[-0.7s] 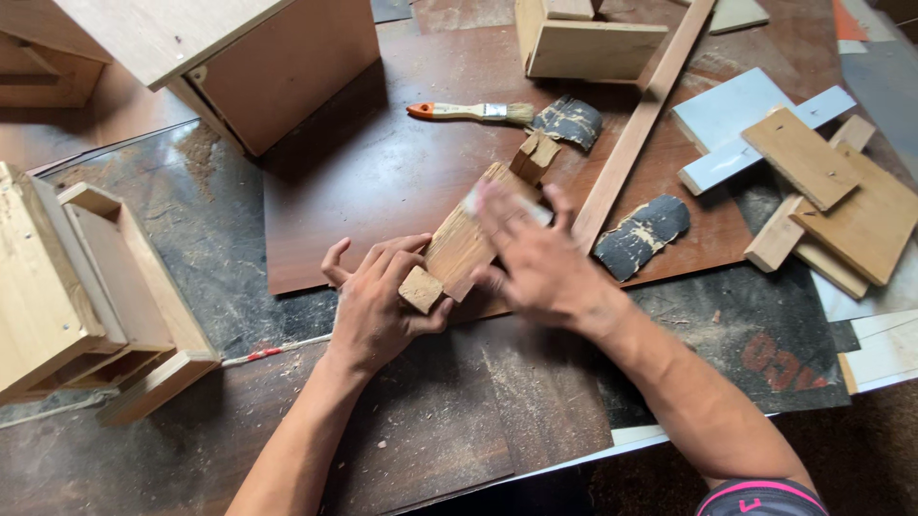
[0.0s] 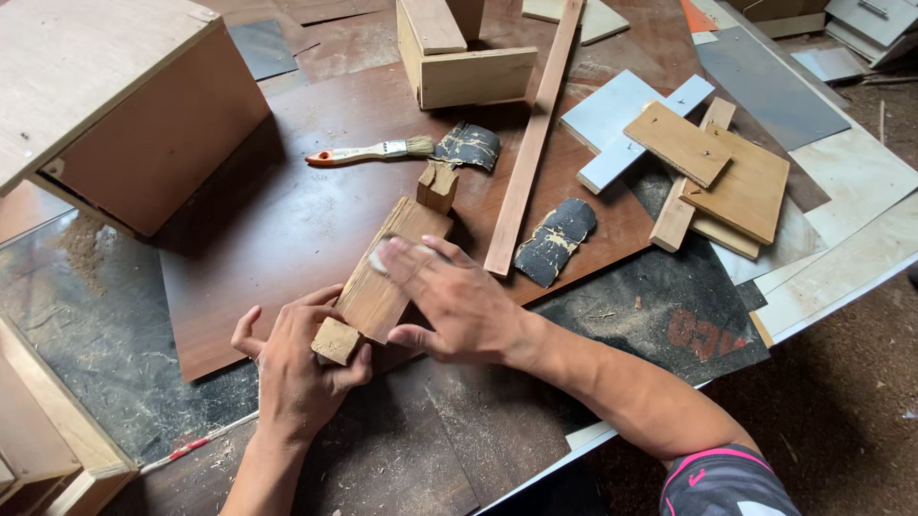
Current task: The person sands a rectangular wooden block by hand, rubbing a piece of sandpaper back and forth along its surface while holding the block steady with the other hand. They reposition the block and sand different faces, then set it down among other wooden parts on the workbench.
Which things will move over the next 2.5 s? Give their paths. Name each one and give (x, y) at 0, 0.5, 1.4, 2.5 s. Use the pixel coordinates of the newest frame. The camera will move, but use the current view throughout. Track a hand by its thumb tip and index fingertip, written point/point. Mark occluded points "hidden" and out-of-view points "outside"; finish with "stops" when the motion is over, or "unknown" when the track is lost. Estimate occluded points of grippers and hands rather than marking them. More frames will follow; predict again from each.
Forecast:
small white sandpaper piece: (384, 258) (384, 248) (391, 248) (408, 232)
left hand: (377, 351)/(338, 316) (374, 351)/(331, 291) (366, 351)/(326, 280) (362, 344)/(321, 287)
right hand: (393, 354)/(365, 267) (389, 339)/(378, 244) (390, 322)/(384, 224) (397, 294)/(406, 197)

